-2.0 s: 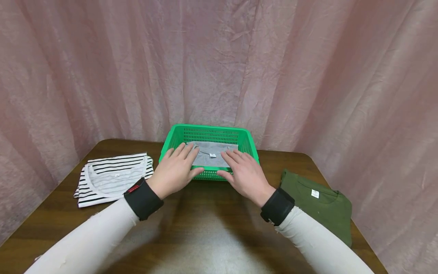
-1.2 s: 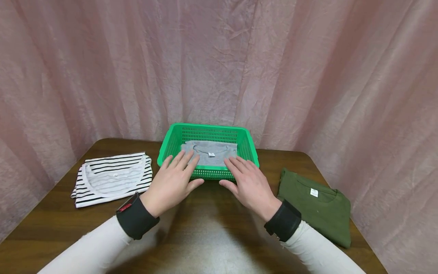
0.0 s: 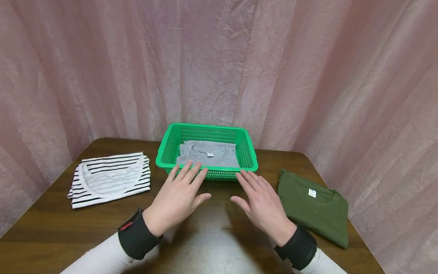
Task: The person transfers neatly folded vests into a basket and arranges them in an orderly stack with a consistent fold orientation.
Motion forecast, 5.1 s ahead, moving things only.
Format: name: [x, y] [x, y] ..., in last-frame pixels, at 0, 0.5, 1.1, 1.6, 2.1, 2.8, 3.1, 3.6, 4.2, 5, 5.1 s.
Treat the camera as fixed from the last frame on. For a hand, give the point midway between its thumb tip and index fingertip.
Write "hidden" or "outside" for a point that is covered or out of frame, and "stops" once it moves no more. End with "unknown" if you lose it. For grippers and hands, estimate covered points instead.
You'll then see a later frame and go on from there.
right hand: [232, 186] [241, 188] [256, 187] [267, 186] [278, 188] unknown

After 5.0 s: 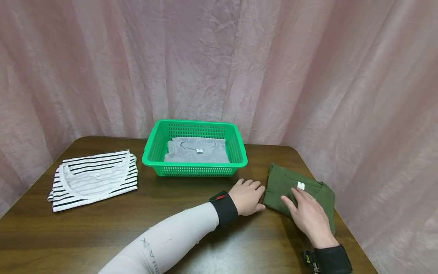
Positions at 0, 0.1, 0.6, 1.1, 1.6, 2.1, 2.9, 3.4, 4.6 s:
folded olive green shirt: [300, 198] [300, 198] [300, 198] [300, 198] [300, 198] [298, 198] [293, 201] [286, 205] [262, 211]
left hand: [262, 196] [262, 197] [263, 198] [269, 198] [269, 199] [267, 200] [262, 205] [255, 212] [232, 226]

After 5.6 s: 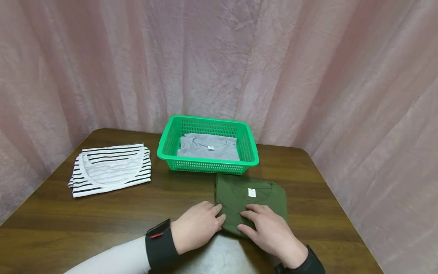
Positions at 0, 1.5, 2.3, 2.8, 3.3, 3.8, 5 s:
folded olive green shirt: [250, 206] [234, 207] stops
left hand: [219, 223] [207, 217] [198, 196] [199, 197] [199, 201] stops
right hand: [237, 222] [228, 213] [258, 190] [266, 194] [264, 204] [263, 209] [258, 210]

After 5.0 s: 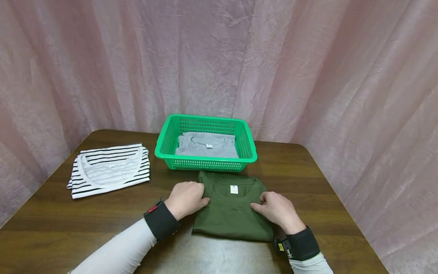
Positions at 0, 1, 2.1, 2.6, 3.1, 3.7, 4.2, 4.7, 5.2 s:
left hand: [201, 200] [205, 196] [204, 196] [204, 195] [204, 195] [205, 194] stops

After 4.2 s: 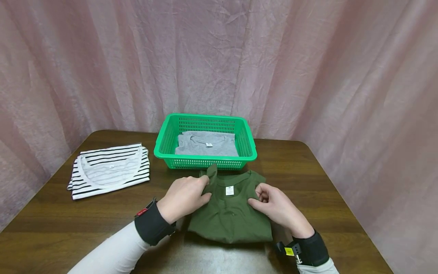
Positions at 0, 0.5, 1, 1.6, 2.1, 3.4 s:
folded olive green shirt: [229, 208] [230, 207] [229, 207] [228, 205] [228, 202] [222, 175]
left hand: [206, 191] [205, 191] [204, 190] [204, 186] [202, 184] [193, 159]
right hand: [252, 200] [252, 200] [251, 200] [252, 197] [253, 195] [248, 168]

